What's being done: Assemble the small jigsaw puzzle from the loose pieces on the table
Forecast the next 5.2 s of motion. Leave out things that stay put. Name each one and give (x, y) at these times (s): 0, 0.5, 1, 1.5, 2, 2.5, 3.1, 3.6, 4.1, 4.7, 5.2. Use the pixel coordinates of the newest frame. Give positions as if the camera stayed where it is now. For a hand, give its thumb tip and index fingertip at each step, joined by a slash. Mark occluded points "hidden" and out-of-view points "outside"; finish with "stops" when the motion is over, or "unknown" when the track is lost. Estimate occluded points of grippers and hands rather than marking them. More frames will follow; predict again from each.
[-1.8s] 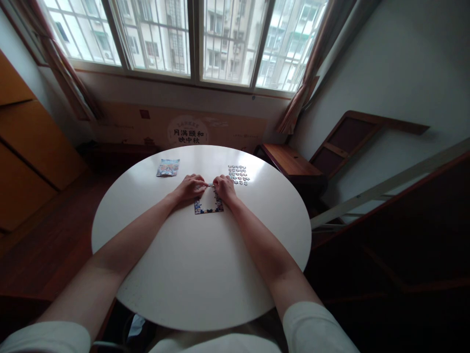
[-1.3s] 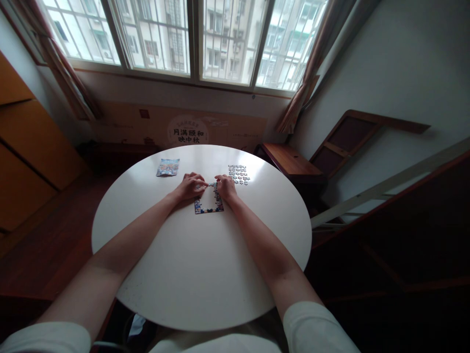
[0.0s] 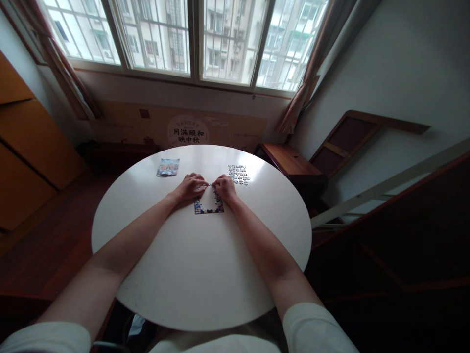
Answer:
left hand: (205, 188)/(209, 187) (204, 186)/(208, 183) (195, 182)/(204, 182) (197, 180)/(202, 179) (200, 180)/(204, 179) (198, 202)/(198, 178) (198, 200)/(200, 178) (197, 206)/(204, 183) (196, 204)/(202, 181) (197, 209)/(204, 182) (201, 210)/(205, 181)

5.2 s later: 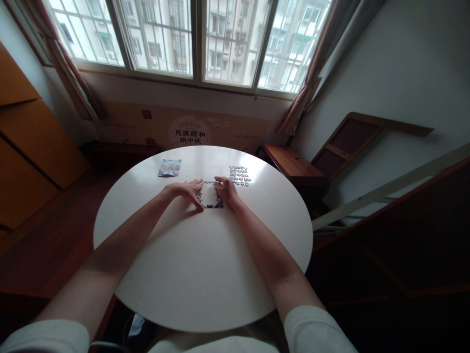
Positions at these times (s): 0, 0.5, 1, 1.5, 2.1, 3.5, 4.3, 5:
left hand: (202, 211)/(206, 182) (200, 205)/(200, 178) (199, 203)/(199, 179) (198, 202)/(199, 179) (199, 201)/(200, 181) (199, 196)/(200, 177) stops

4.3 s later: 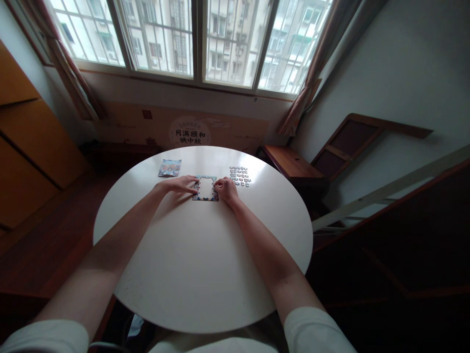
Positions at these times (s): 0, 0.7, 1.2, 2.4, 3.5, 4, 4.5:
right hand: (217, 186)/(214, 185) (218, 185)/(214, 183) (218, 185)/(214, 183) (249, 181)/(244, 178) (242, 185)/(239, 182) stops

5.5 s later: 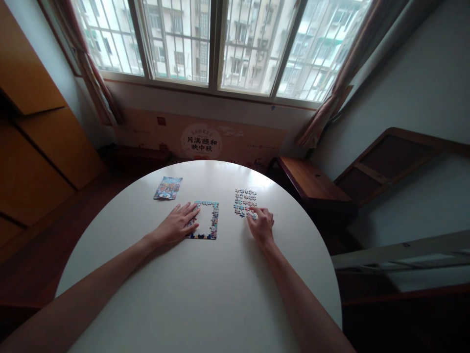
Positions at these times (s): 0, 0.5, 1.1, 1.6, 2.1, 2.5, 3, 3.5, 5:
left hand: (198, 225)/(201, 209) (198, 222)/(199, 207) (197, 221)/(200, 208) (196, 231)/(199, 215) (194, 235)/(202, 221) (195, 229)/(201, 214) (194, 227)/(201, 221) (195, 225)/(200, 221) (193, 224)/(196, 225)
right hand: (251, 215)/(249, 209) (250, 214)/(248, 209) (249, 216)/(246, 209) (222, 233)/(217, 232) (213, 247)/(208, 244) (216, 243)/(210, 241) (217, 240)/(211, 238) (218, 238)/(212, 236) (220, 237)/(214, 233)

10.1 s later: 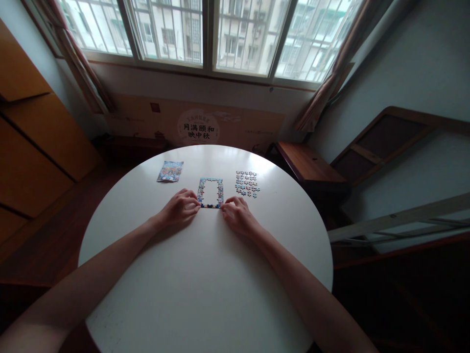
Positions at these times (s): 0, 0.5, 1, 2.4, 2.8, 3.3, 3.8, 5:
left hand: (199, 207)/(200, 208) (200, 207)/(198, 211) (199, 206)/(200, 208) (195, 202)/(192, 209) (195, 204)/(187, 213) (195, 206)/(186, 214) (197, 208)/(188, 215) (201, 215)/(206, 208)

